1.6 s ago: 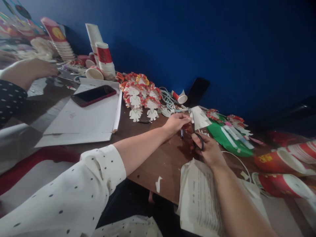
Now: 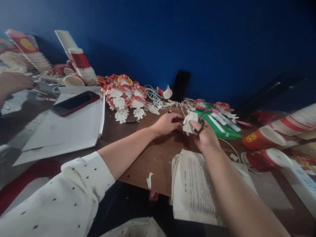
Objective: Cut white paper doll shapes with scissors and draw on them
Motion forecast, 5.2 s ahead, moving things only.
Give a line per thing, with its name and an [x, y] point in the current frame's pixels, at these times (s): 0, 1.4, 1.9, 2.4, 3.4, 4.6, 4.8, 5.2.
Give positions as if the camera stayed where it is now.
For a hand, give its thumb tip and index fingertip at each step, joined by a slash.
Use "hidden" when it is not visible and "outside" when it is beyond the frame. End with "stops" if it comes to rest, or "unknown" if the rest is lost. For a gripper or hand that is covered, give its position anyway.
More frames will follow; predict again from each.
white paper doll cutout: [190, 122] [188, 129] [187, 122] [188, 119] [186, 115] stops
marker pen: [170, 113] [170, 125] hidden hidden hidden hidden hidden [167, 113]
left hand: [181, 124]/[184, 121] [172, 114]/[177, 112] [182, 121]/[181, 123] [181, 120]/[180, 119] [182, 121]/[180, 119] [181, 119]/[180, 119] [181, 119]/[180, 119] [185, 126]/[182, 126]

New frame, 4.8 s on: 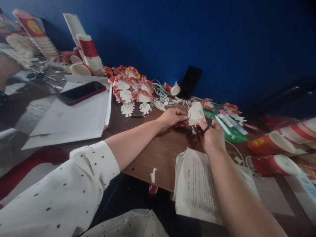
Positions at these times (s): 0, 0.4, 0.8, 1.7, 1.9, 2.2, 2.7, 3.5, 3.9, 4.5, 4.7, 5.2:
white paper doll cutout: [196, 114] [195, 113] [194, 108] [189, 117] [189, 119] [188, 122] [180, 107] stops
black-handled scissors: [209, 122] [208, 122] [207, 121] [204, 122] [206, 123] [207, 123] [191, 126] stops
marker pen: hidden [174, 110] hidden hidden hidden hidden [175, 122] stops
left hand: [188, 117]/[187, 117] [192, 124]/[189, 124] [192, 120]/[187, 119] [192, 116]/[189, 115] [191, 120]/[189, 117] [192, 123]/[190, 122] [182, 109]/[182, 108] stops
right hand: [197, 120]/[201, 116] [198, 120]/[201, 115] [196, 120]/[199, 116] [192, 124]/[195, 117] [195, 122]/[197, 115] [197, 120]/[199, 114] [187, 128]/[185, 130] [186, 129]/[187, 134] stops

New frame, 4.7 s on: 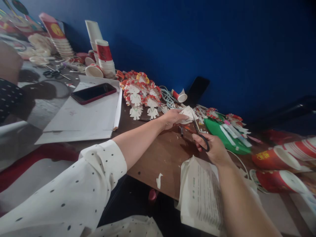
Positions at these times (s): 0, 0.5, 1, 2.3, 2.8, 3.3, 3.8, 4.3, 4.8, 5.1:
white paper doll cutout: [189, 115] [189, 115] [190, 117] [192, 119] [191, 120] [191, 120] stops
left hand: [189, 117]/[190, 116] [189, 118]/[191, 116] [191, 120]/[193, 119] [193, 123]/[195, 121] [193, 124]/[193, 122] [194, 124]/[193, 122] [194, 124]/[195, 123] [195, 126]/[195, 123] [194, 126]/[193, 124] [194, 127]/[193, 126]
right hand: [192, 136]/[196, 144] [193, 136]/[194, 142] [191, 137]/[194, 144] [192, 136]/[190, 138] [192, 136]/[194, 144] [191, 136]/[195, 145] [191, 137]/[188, 138] [192, 136]/[191, 142] [191, 137]/[188, 135] [191, 138]/[188, 135]

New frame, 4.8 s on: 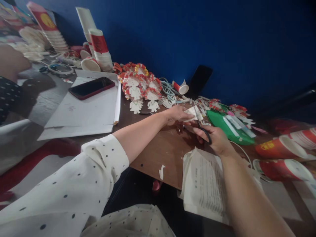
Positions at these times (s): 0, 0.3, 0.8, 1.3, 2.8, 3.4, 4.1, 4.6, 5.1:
white paper doll cutout: [194, 114] [194, 114] [194, 114] [194, 113] [198, 118] [200, 117] [199, 112] [196, 114] [197, 115]
black-handled scissors: [200, 127] [200, 126] [200, 127] [201, 125] [206, 129] [206, 128] [206, 127] [204, 126] [202, 128]
left hand: [196, 118]/[195, 116] [196, 118]/[195, 118] [197, 118]/[197, 116] [195, 111]/[193, 112] [200, 115]/[193, 116] [201, 114]/[194, 117] [203, 118]/[199, 117] [198, 111]/[195, 110] [198, 111]/[197, 111]
right hand: [193, 129]/[190, 127] [193, 130]/[190, 127] [194, 129]/[191, 128] [194, 127]/[197, 136] [198, 126]/[202, 137] [197, 125]/[201, 135] [197, 125]/[200, 133] [196, 127]/[197, 130] [193, 131]/[196, 134]

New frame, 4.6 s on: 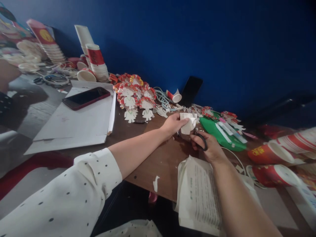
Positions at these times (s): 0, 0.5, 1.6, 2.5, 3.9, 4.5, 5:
white paper doll cutout: [189, 122] [189, 123] [192, 126] stops
black-handled scissors: [197, 134] [195, 136] [199, 138] stops
right hand: [189, 135]/[190, 137] [186, 140]/[190, 142] stops

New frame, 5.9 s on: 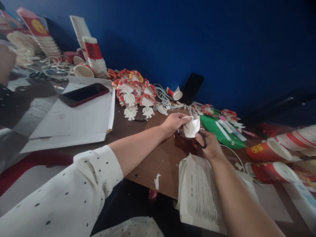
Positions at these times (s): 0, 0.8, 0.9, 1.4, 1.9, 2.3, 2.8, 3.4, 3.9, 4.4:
white paper doll cutout: [192, 126] [188, 128] [188, 128] [187, 128] [189, 127] [186, 126] [186, 126] [185, 124] [181, 123] [180, 125]
black-handled scissors: [199, 136] [197, 135] [198, 135] [198, 135] [199, 134] [197, 132] [198, 132] [197, 129] [195, 133] [195, 135]
left hand: [192, 118]/[190, 119] [191, 118]/[188, 120] [191, 118]/[189, 121] [191, 119]/[189, 121] [193, 118]/[191, 118] [192, 118]/[191, 121] [192, 119]/[191, 121] [192, 119]/[190, 121] [191, 122]/[188, 123] [189, 125]/[186, 126]
right hand: [192, 133]/[194, 141] [189, 134]/[192, 140] [189, 134]/[191, 140] [190, 132]/[192, 140] [190, 131]/[192, 139] [189, 132]/[191, 139] [190, 131]/[193, 139] [191, 132]/[194, 140] [190, 135]/[192, 142] [189, 138]/[188, 139]

